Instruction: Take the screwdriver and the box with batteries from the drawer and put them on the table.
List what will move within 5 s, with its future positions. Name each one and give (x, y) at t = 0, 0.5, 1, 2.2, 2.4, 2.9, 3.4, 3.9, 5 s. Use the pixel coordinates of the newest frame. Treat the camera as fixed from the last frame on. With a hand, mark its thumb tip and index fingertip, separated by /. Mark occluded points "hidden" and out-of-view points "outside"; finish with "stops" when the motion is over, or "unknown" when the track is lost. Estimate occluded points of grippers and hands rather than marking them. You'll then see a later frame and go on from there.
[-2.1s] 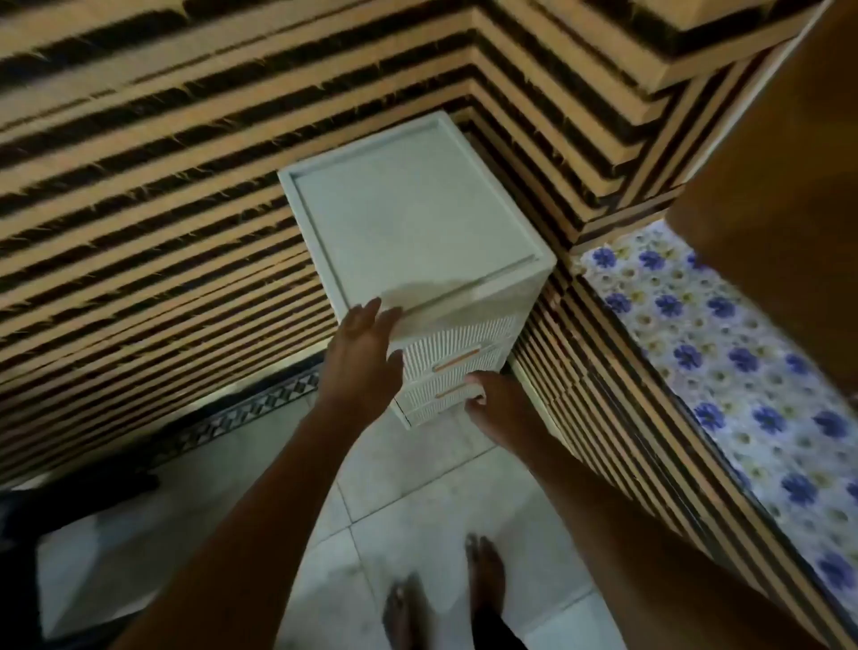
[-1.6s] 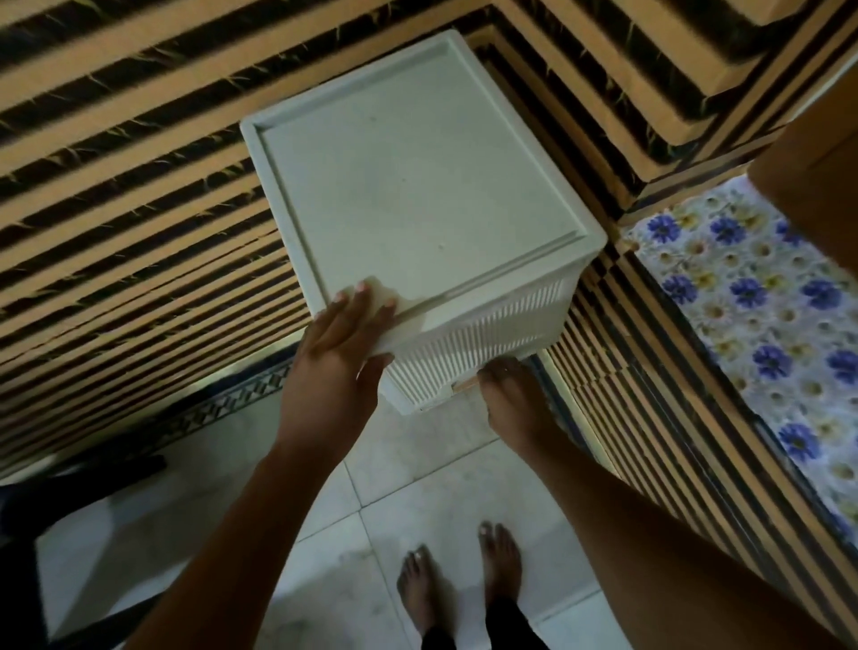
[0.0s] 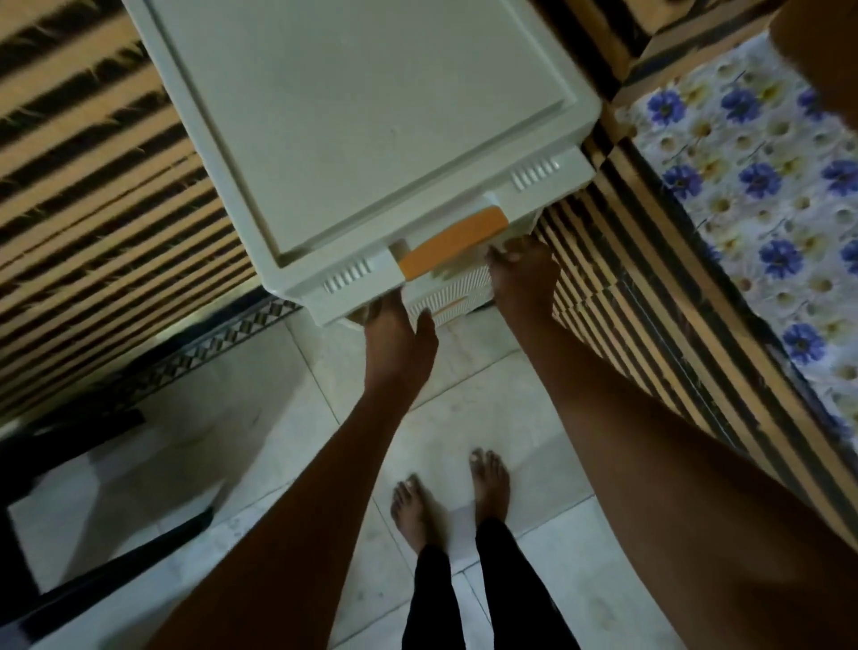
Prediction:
white ribbed drawer flap with orange handle: (449, 241) (449, 241) (449, 241) (449, 241) (449, 241) (441, 256) (479, 311) (432, 259) (379, 109)
yellow screwdriver: hidden hidden hidden (317, 114) (323, 119) (337, 141) (337, 141) (337, 141) (326, 135)
cream plastic box with batteries: hidden hidden (501, 268) (441, 61) (438, 52) (439, 52) (439, 52) (439, 52) (441, 68)

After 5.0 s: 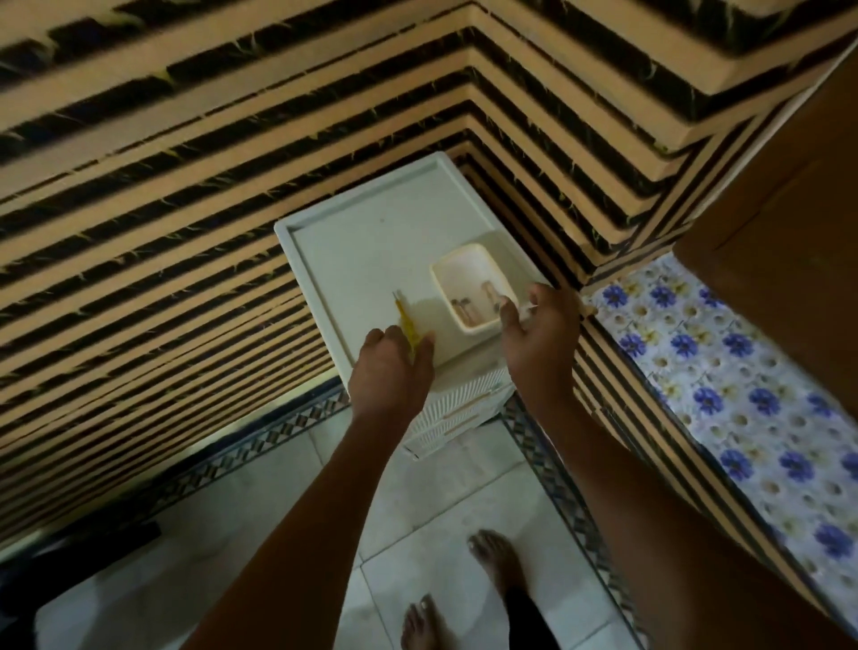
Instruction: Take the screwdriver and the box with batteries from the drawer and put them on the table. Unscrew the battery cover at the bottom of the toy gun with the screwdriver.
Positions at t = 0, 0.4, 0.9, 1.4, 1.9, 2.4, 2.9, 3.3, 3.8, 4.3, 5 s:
yellow screwdriver: (406, 322) (401, 316) (277, 460) outside hidden hidden hidden outside outside outside outside
cream plastic box with batteries: (475, 287) (464, 285) (359, 363) outside hidden hidden outside outside outside outside outside
left hand: (429, 331)/(403, 346) (407, 323)/(404, 338) (273, 476)/(287, 484) outside unknown
right hand: (504, 301)/(524, 294) (486, 279)/(506, 285) (380, 369)/(405, 360) outside unknown

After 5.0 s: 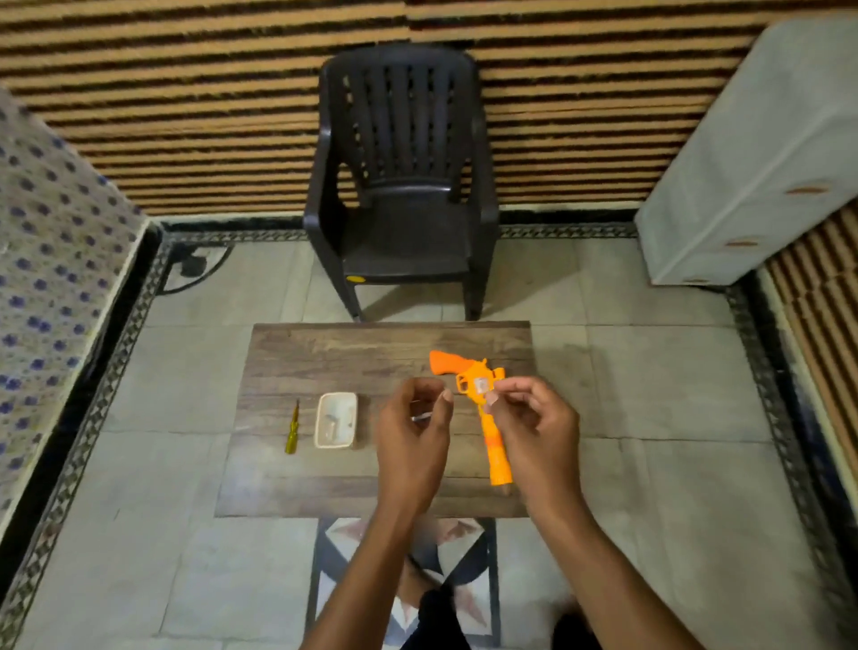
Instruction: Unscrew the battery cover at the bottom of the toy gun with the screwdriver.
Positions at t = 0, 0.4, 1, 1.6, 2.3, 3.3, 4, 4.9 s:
yellow screwdriver: (292, 429) (292, 429) (292, 429) (292, 429) (292, 429) (292, 429) (292, 429) (301, 411)
left hand: (444, 395)/(446, 393) (766, 362)/(759, 355) (744, 221)/(743, 219) (591, 127)/(592, 128) (506, 181)/(505, 179) (430, 330)/(429, 328) (399, 422)/(397, 423) (401, 411)/(417, 423)
right hand: (489, 397)/(492, 395) (855, 370)/outside (807, 201)/(817, 198) (612, 111)/(617, 105) (487, 151)/(491, 144) (367, 322)/(367, 318) (346, 427)/(346, 426) (305, 387)/(305, 398)

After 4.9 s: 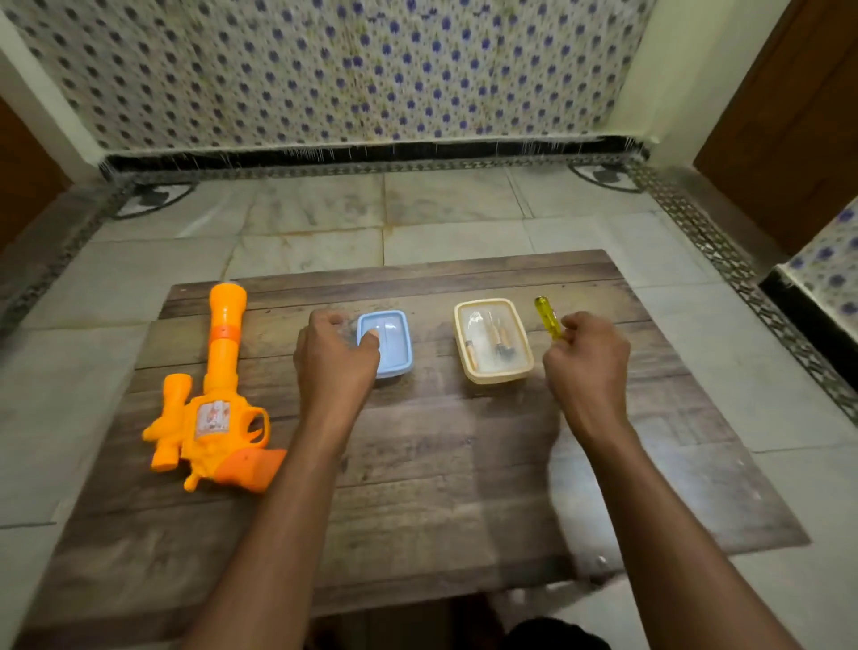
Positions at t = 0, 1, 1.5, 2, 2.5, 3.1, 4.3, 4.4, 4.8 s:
yellow screwdriver: (552, 322) (324, 419) (314, 412) (323, 404) (264, 430) (265, 441) stops
left hand: (370, 331)/(341, 319) (245, 447)/(205, 449) (257, 437)/(231, 435) (270, 442)/(264, 436) (272, 447)/(266, 440) (270, 446)/(264, 438) stops
right hand: (567, 357)/(556, 342) (317, 437)/(322, 426) (306, 424)/(307, 407) (318, 414)/(324, 368) (273, 457)/(237, 396) (271, 438)/(231, 397) (252, 431)/(242, 409) (261, 421)/(246, 401) (265, 419)/(253, 386)

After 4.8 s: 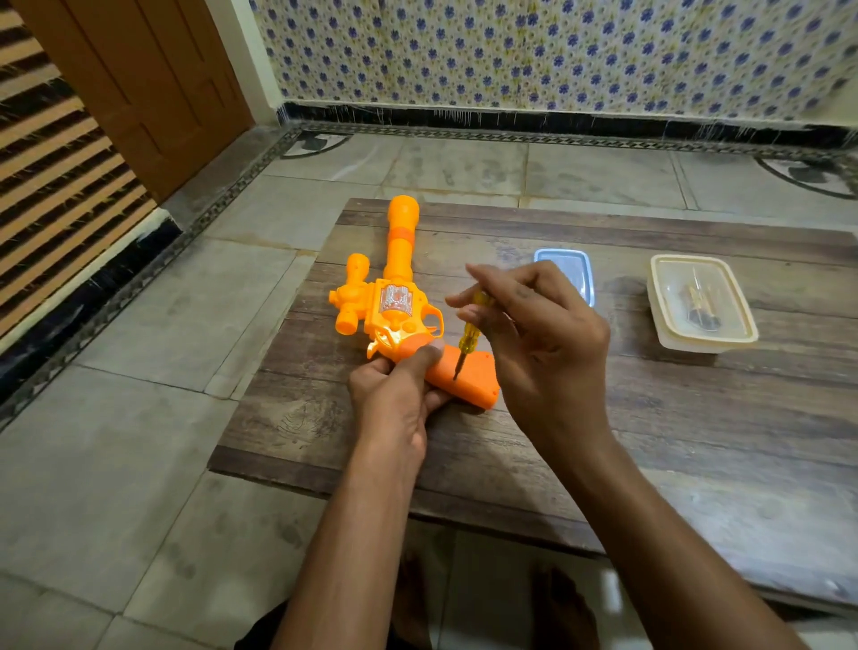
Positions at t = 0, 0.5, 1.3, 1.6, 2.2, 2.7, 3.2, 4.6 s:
right hand: (476, 304)/(475, 265) (489, 302)/(471, 280) (482, 302)/(471, 283) (502, 298)/(484, 273) (476, 301)/(470, 271) (491, 299)/(481, 269) (489, 299)/(486, 264) (472, 312)/(473, 249)

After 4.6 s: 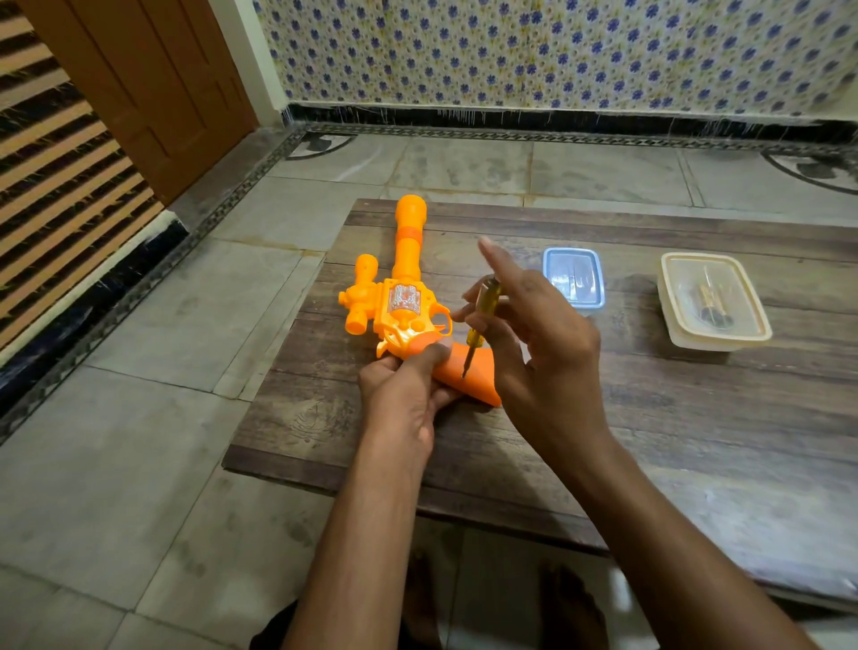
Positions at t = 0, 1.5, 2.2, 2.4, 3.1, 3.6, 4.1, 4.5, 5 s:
yellow screwdriver: (480, 322) (489, 314) (493, 317) (484, 319) (494, 316) (494, 316) (497, 317) (500, 311) (459, 282)
orange toy gun: (406, 299) (404, 299) (403, 298) (404, 299) (404, 299) (403, 299) (403, 299) (403, 299) (386, 297)
left hand: (452, 347)/(438, 338) (454, 347)/(435, 339) (453, 346)/(433, 337) (452, 345)/(434, 337) (453, 344)/(435, 335) (450, 342)/(429, 337) (451, 342)/(428, 338) (451, 341)/(425, 336) (431, 340)/(411, 336)
right hand: (484, 311)/(486, 249) (485, 315)/(498, 250) (501, 328)/(493, 265) (471, 317)/(481, 266) (494, 319)/(499, 250) (501, 319)/(500, 255) (498, 314)/(503, 258) (500, 309)/(509, 251) (482, 284)/(457, 272)

